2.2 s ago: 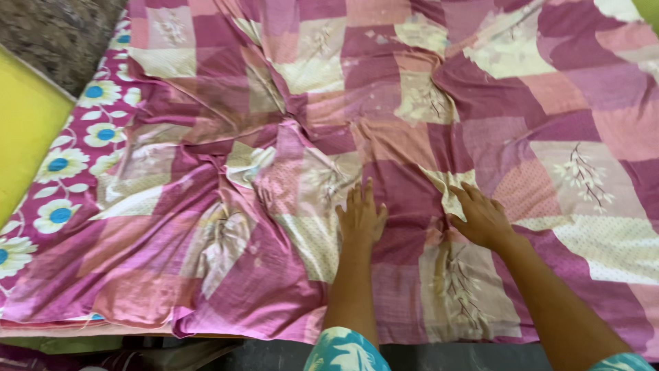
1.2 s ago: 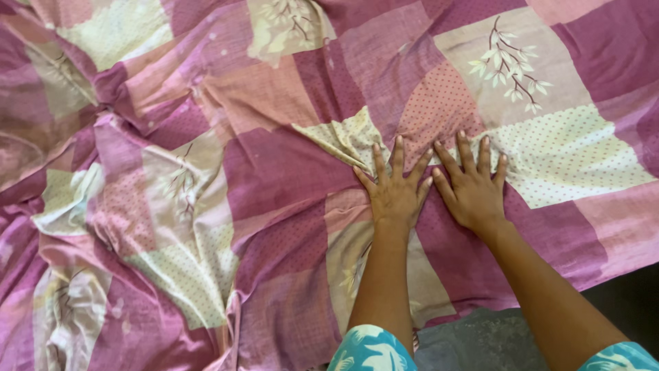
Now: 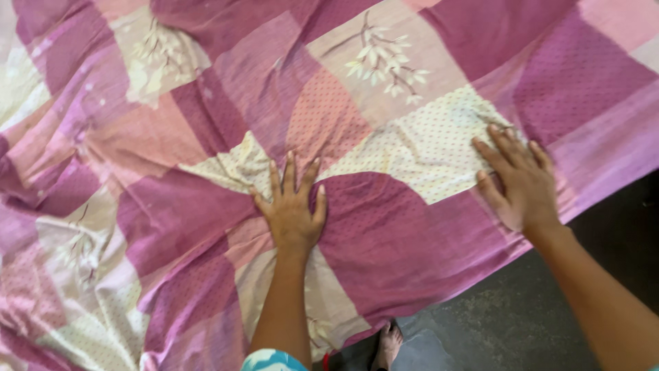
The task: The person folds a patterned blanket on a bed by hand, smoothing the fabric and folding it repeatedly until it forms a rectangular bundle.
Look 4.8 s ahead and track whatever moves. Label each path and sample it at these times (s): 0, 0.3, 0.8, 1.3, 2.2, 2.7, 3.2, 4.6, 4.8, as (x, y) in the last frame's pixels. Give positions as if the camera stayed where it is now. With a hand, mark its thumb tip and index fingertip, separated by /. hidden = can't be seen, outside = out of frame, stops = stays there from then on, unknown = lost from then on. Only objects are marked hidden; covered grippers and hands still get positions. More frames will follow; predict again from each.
pink and purple patchwork blanket: (211, 149) (219, 149) (231, 148) (239, 141) (231, 144) (237, 140) (226, 146) (227, 142) (233, 140)
left hand: (323, 189)/(315, 160) (334, 181)/(308, 160) (459, 170)/(463, 125) (458, 163)/(461, 119) stops
right hand: (480, 173)/(476, 140) (488, 173)/(481, 139) (490, 172)/(485, 135) (563, 140)/(588, 102) (549, 98)/(560, 93) (514, 108)/(524, 102) (623, 94)/(630, 96) (539, 84)/(553, 95) (509, 86)/(518, 91)

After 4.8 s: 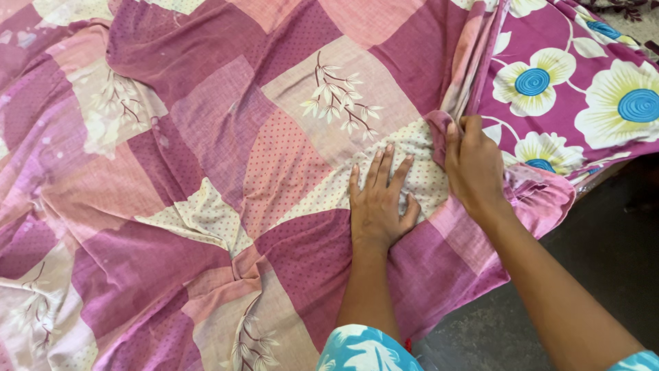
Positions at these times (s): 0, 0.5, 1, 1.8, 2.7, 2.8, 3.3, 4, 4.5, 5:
pink and purple patchwork blanket: (177, 196) (174, 200) (174, 200) (176, 203) (167, 212) (170, 212) (163, 216) (172, 211) (174, 214) (155, 264)
left hand: (410, 199)/(407, 155) (409, 198)/(406, 155) (414, 192)/(395, 154) (413, 196)/(394, 163) (383, 236)/(383, 233) (367, 232)/(358, 225) (425, 252)/(364, 221) (342, 219)/(343, 213) (371, 226)/(342, 210) (389, 333)/(356, 304)
right hand: (450, 124)/(462, 127) (455, 153)/(464, 144) (396, 155)/(396, 128) (452, 177)/(449, 160) (454, 176)/(449, 165) (454, 177)/(449, 165) (456, 180)/(451, 168) (450, 181)/(446, 168) (437, 210)/(452, 173) (393, 296)/(391, 261)

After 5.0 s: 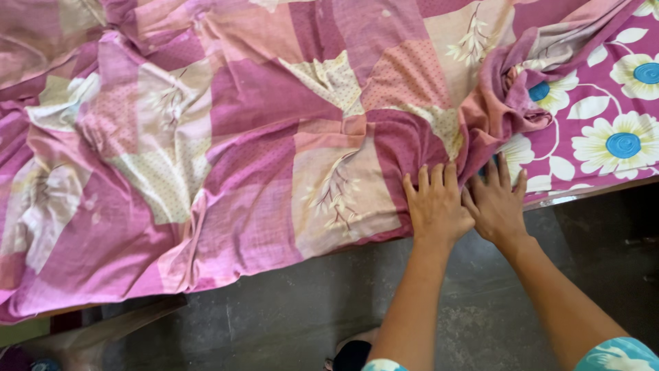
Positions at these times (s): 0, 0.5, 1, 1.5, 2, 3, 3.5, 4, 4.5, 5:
pink and purple patchwork blanket: (314, 72) (299, 84) (300, 80) (285, 87) (290, 85) (289, 93) (294, 89) (299, 79) (292, 93) (291, 92)
left hand: (464, 199)/(450, 165) (424, 223)/(417, 192) (412, 190)/(409, 189) (394, 235)/(384, 207) (362, 193)/(358, 186) (390, 243)/(350, 199) (336, 208)/(333, 209) (309, 187)/(313, 191) (324, 216)/(289, 208) (323, 240)/(311, 219)
right hand: (462, 193)/(470, 168) (446, 204)/(459, 171) (440, 204)/(466, 169) (439, 202)/(464, 166) (433, 200)/(457, 167) (431, 201)/(451, 162) (431, 202)/(449, 162) stops

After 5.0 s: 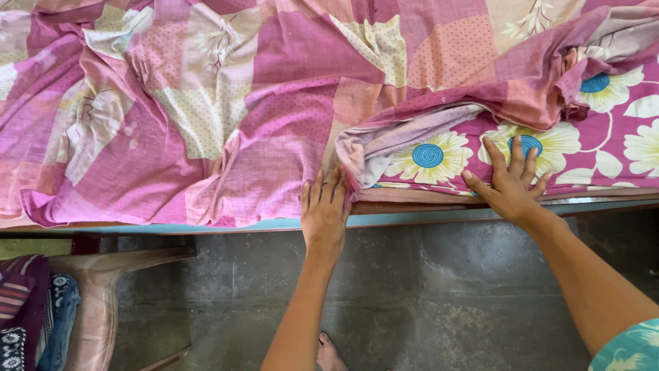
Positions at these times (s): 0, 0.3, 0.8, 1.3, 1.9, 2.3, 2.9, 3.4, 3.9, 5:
pink and purple patchwork blanket: (345, 41) (347, 38) (346, 38) (346, 35) (345, 38) (331, 48) (322, 43) (327, 31) (319, 26) (329, 27)
left hand: (349, 199)/(342, 176) (329, 170)/(323, 172) (308, 153)/(307, 162) (312, 143)/(314, 153) (330, 181)/(292, 147) (306, 208)/(280, 176) (265, 191)/(257, 176) (263, 146)/(268, 150) (271, 150)/(258, 151) (220, 135)/(213, 138)
right hand: (463, 179)/(485, 142) (463, 179)/(486, 141) (464, 178)/(487, 142) (463, 177)/(486, 140) (465, 178)/(487, 141) (454, 171)/(471, 139) (339, 171)/(359, 147) (339, 167)/(354, 137) stops

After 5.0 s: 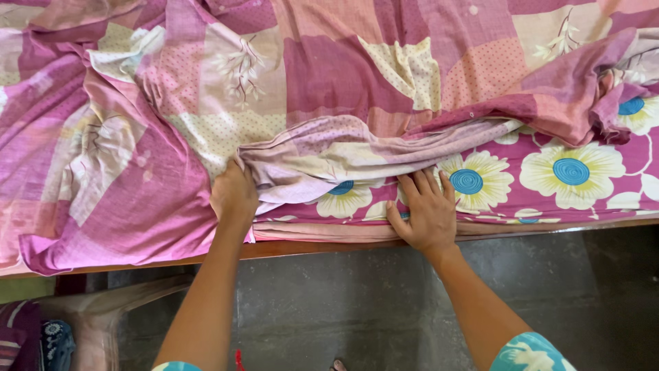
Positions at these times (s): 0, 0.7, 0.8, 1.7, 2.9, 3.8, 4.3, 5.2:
pink and purple patchwork blanket: (366, 52) (361, 52) (360, 51) (361, 55) (346, 41) (313, 42) (250, 49) (230, 42)
left hand: (248, 166)/(238, 168) (234, 233)/(222, 223) (230, 227)/(223, 224) (224, 187)/(217, 178) (186, 203)/(149, 183) (183, 203)/(159, 179) (115, 236)/(95, 202) (34, 238)/(26, 210)
right hand: (388, 201)/(402, 169) (388, 202)/(401, 169) (388, 202)/(401, 170) (388, 201)/(400, 171) (387, 200)/(397, 171) (304, 217)/(323, 183) (159, 228)/(188, 186) (93, 239)/(101, 220)

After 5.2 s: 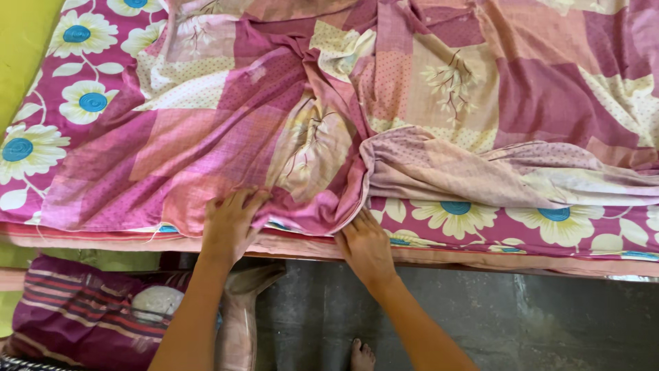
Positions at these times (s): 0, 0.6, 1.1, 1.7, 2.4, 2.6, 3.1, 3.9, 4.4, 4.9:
pink and purple patchwork blanket: (546, 67) (492, 78) (455, 75) (469, 71) (481, 66) (477, 68) (472, 62) (506, 48) (514, 42) (520, 33)
left hand: (267, 222)/(266, 194) (222, 211)/(211, 186) (157, 226)/(143, 189) (156, 150)/(151, 143) (151, 157)/(141, 151) (188, 136)/(180, 129) (284, 179)/(271, 142) (280, 165)/(275, 140) (280, 151)/(274, 138) (278, 152)/(273, 133)
right hand: (336, 232)/(341, 214) (298, 221)/(305, 202) (258, 213)/(269, 192) (256, 213)/(267, 192) (258, 212)/(269, 191) (258, 211)/(270, 190) (259, 210)/(271, 189) (277, 191)/(287, 176) (299, 162)/(317, 122) (287, 168)/(315, 117)

